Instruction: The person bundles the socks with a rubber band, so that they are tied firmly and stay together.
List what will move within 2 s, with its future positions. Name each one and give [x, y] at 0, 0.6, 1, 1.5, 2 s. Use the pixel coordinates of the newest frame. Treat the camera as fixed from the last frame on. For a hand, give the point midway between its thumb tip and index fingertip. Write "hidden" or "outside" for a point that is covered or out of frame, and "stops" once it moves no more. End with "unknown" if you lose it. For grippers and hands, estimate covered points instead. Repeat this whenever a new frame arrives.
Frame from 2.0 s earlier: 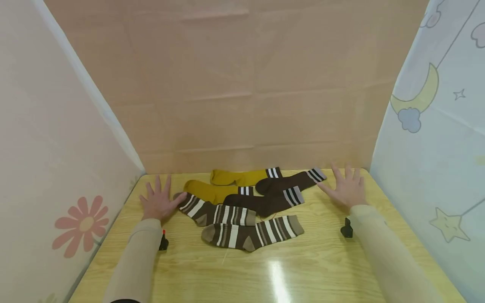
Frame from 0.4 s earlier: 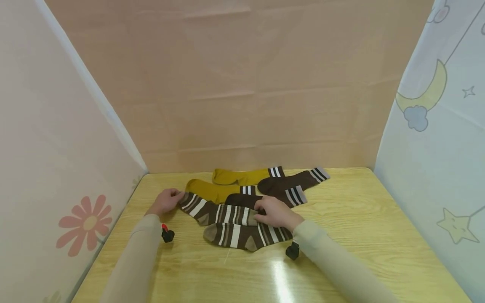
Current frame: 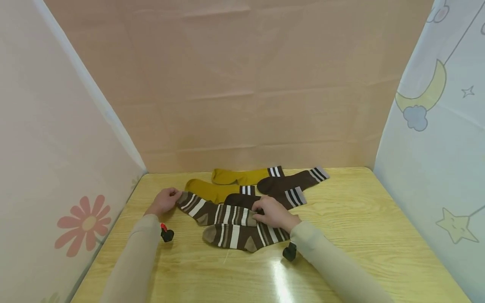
brown and white striped sock: [217, 213] [213, 208] [217, 200] [225, 197] [239, 200]
left hand: [182, 196] [178, 194] [179, 191] [186, 190] [196, 194]
right hand: [256, 217] [254, 205] [259, 194] [272, 188] [286, 189]

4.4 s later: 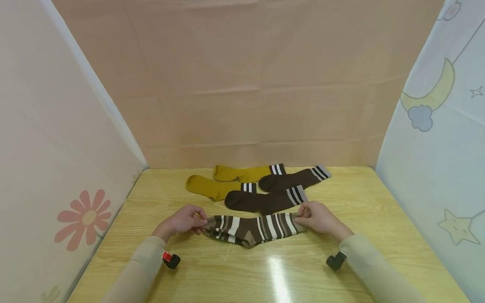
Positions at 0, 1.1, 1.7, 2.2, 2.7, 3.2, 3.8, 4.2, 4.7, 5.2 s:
brown and white striped sock: [251, 228] [248, 218] stops
brown and white striped sock: [247, 244] [244, 232] stops
dark brown sock with gray cuff: [266, 202] [266, 202] [266, 202] [266, 202] [268, 193] [267, 192] stops
left hand: [209, 225] [206, 220] [211, 212] [225, 200] [232, 198] [230, 199] [229, 198] [228, 197] [227, 192] [225, 188]
right hand: [302, 221] [296, 206] [303, 197] [307, 190] [306, 190] [306, 193] [307, 195] [308, 193] [309, 185] [308, 182]

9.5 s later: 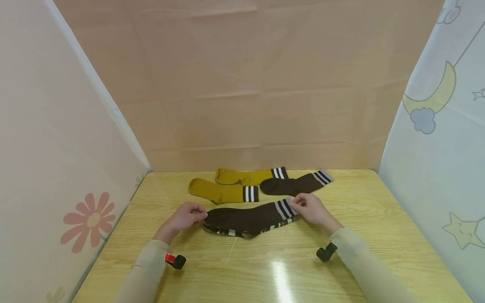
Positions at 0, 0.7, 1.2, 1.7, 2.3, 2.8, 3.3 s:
left hand: [209, 218] [209, 217] [210, 218] [213, 213] [237, 200] [257, 198] [266, 195]
right hand: [296, 206] [296, 208] [296, 208] [297, 206] [310, 198] [319, 190] [328, 181]

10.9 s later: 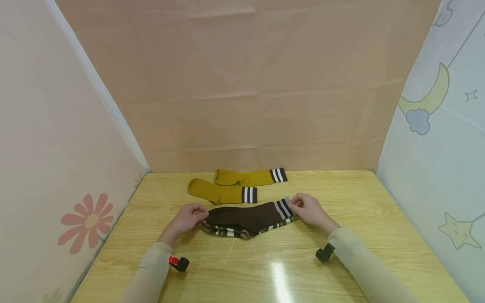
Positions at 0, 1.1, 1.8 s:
left hand: [210, 216] [209, 218] [204, 207]
right hand: [295, 207] [294, 205] [286, 194]

